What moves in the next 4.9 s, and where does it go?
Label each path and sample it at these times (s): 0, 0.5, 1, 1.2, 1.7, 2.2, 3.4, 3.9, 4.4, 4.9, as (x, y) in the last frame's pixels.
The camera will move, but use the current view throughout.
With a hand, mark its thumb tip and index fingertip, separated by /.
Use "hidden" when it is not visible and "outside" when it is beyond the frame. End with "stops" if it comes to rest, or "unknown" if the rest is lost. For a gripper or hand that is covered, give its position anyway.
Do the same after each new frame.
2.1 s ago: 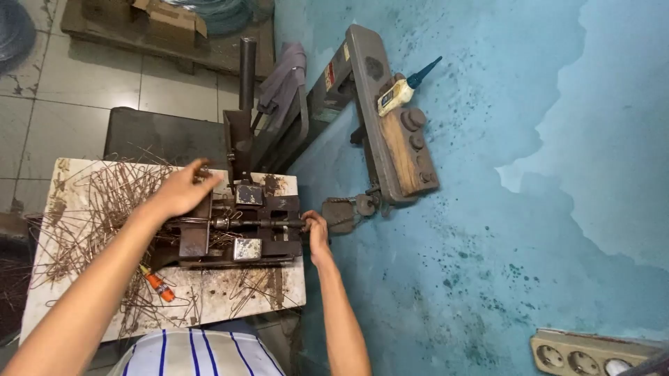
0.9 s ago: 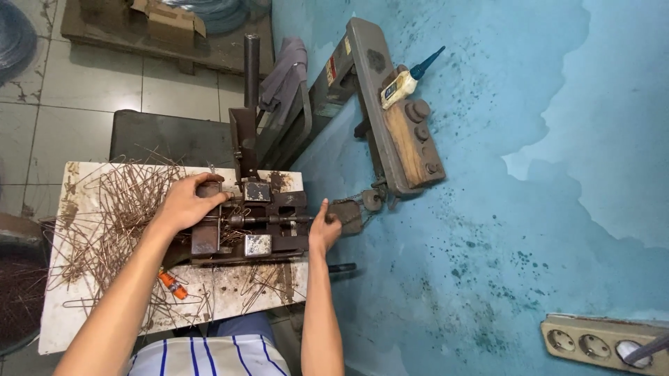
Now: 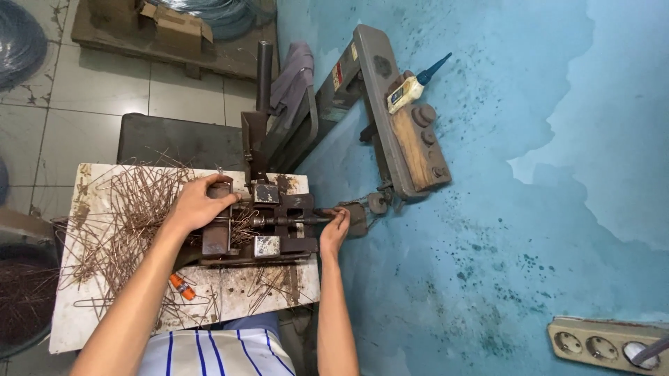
left hand: (234, 198)/(231, 182) (233, 198)/(229, 183) (233, 196)/(227, 181) (235, 198)/(229, 185) (216, 173)/(222, 179) (206, 159)/(217, 172) (134, 226)/(128, 216) (135, 223)/(127, 210) (136, 242)/(117, 233) (134, 216)/(122, 205)
right hand: (343, 213)/(333, 209) (339, 212)/(330, 220) (338, 214)/(324, 213) (330, 206)/(338, 202) (238, 227)/(240, 222) (241, 235)/(238, 220) (244, 219)/(248, 214) stops

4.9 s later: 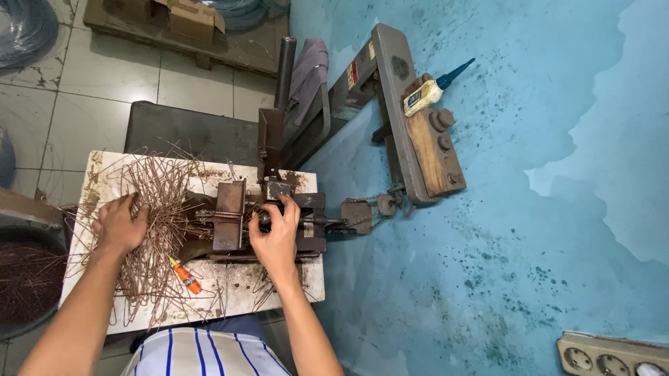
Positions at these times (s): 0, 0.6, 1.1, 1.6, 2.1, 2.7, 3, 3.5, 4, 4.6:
left hand: (146, 205)/(134, 192) (146, 192)/(126, 178) (149, 185)/(128, 176) (143, 177)/(129, 165) (138, 168)/(127, 154) (144, 181)/(153, 165) (142, 183)/(156, 168) (138, 193)/(127, 151) (122, 198)/(124, 177) (79, 226)/(87, 216)

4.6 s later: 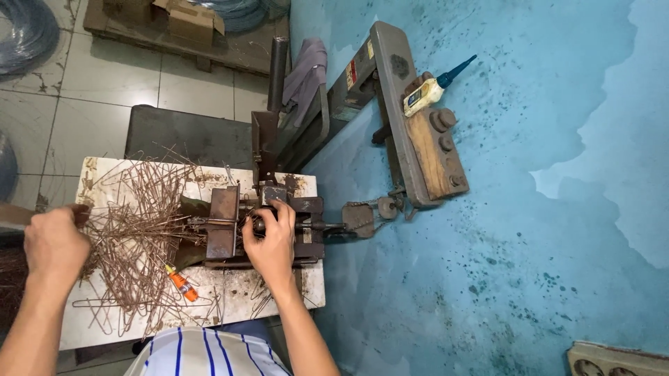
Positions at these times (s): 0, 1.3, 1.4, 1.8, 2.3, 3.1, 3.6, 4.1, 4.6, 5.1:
bent copper wire piece: hidden (190, 213) (233, 209) (246, 211) (251, 210) (249, 221) (243, 221) (233, 220) stops
left hand: (70, 236)/(78, 226) (167, 222)/(189, 203) (198, 222)/(219, 207) (217, 219)/(229, 212) (228, 214)/(243, 207) (227, 227)/(237, 222) (218, 228)/(227, 224) (214, 240)/(226, 222) (206, 243)/(221, 221) (212, 250)/(234, 220)
right hand: (249, 219)/(255, 214) (255, 218)/(260, 210) (257, 223)/(261, 207) (266, 214)/(267, 202) (278, 206)/(278, 198) (276, 224)/(275, 216) (273, 230)/(263, 217) (276, 230)/(253, 220) stops

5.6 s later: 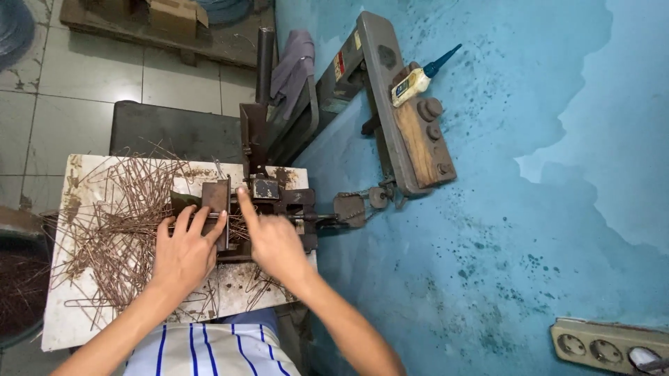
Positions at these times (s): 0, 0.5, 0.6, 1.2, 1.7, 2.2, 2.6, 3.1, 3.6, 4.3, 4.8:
left hand: (210, 245)/(224, 223) (214, 242)/(222, 216) (215, 241)/(221, 214) (234, 257)/(221, 213) (230, 259)/(235, 218) (232, 256)/(234, 219) (239, 255)/(226, 206) (245, 250)/(224, 209) (247, 250)/(223, 209) (245, 251)/(221, 210) (251, 238)/(222, 201)
right hand: (262, 233)/(241, 192) (212, 280)/(216, 242) (205, 278)/(218, 239) (229, 292)/(254, 243) (322, 225)/(348, 220) (322, 209)/(329, 214) (318, 207)/(329, 209) (301, 212)/(319, 213) (296, 212)/(322, 211) (290, 212)/(330, 203) (290, 210)/(329, 200)

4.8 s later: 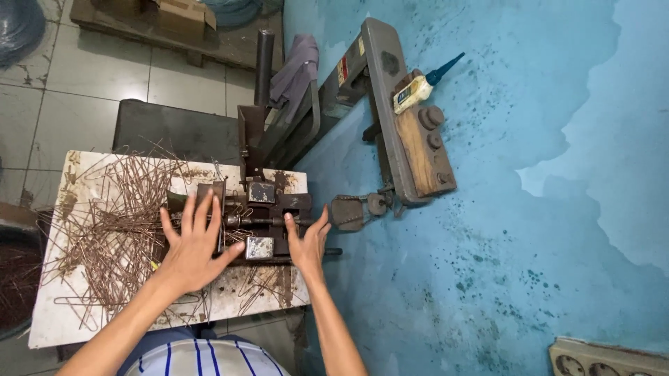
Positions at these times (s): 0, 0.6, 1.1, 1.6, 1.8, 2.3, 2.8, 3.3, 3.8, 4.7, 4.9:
hinged metal clamp lever: (259, 106) (258, 113) (272, 227) (265, 249) (266, 248) (266, 245) (265, 247) stops
metal crank handle with spindle: (315, 223) (317, 225) (317, 227) (319, 223) (319, 228) (327, 252) (336, 202) (317, 223) (336, 240) (317, 255) (334, 251)
left hand: (246, 241)/(219, 203) (252, 110)/(246, 119) (257, 252)/(272, 205) (242, 271)/(263, 226) (269, 307)/(294, 233) (284, 305)/(278, 300) (273, 311)/(268, 305) (272, 307)/(263, 306) stops
right hand: (288, 213)/(328, 205) (291, 214)/(327, 205) (291, 216)/(324, 207) (325, 232)/(313, 214) (322, 255)/(318, 225) (351, 292)/(357, 296) (372, 187)/(378, 190) (315, 229)/(312, 203) (370, 264)/(365, 246) (332, 291)/(332, 292) (362, 266)/(366, 278)

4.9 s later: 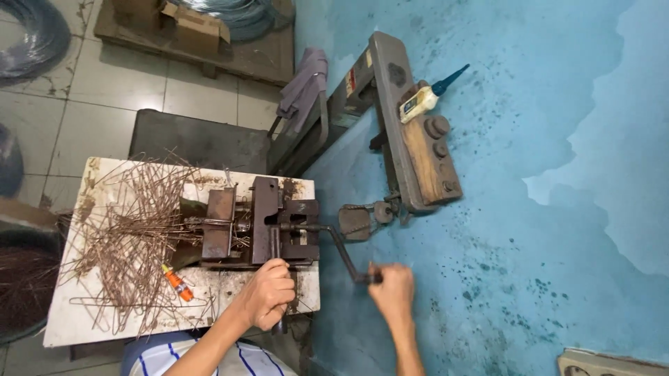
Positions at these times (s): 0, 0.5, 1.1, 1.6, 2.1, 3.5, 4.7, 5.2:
hinged metal clamp lever: (275, 251) (275, 251) (274, 249) (273, 250) (277, 249) (276, 251) (280, 225) (272, 122)
metal crank handle with spindle: (343, 252) (335, 197) (326, 245) (350, 223) (338, 195) (347, 232) (349, 243) (330, 267)
left hand: (281, 306)/(272, 307) (283, 305)/(277, 309) (280, 306)/(276, 306) (281, 307)/(276, 307) (284, 305)/(281, 306) (284, 310)/(283, 304) (263, 238)/(270, 203) (253, 125)/(254, 136)
right hand: (371, 268)/(374, 279) (348, 161)/(355, 162) (320, 272)/(330, 263) (378, 204)/(386, 218) (356, 174)/(362, 162) (381, 226)/(384, 234) (374, 242)/(379, 252) (340, 294)/(344, 300)

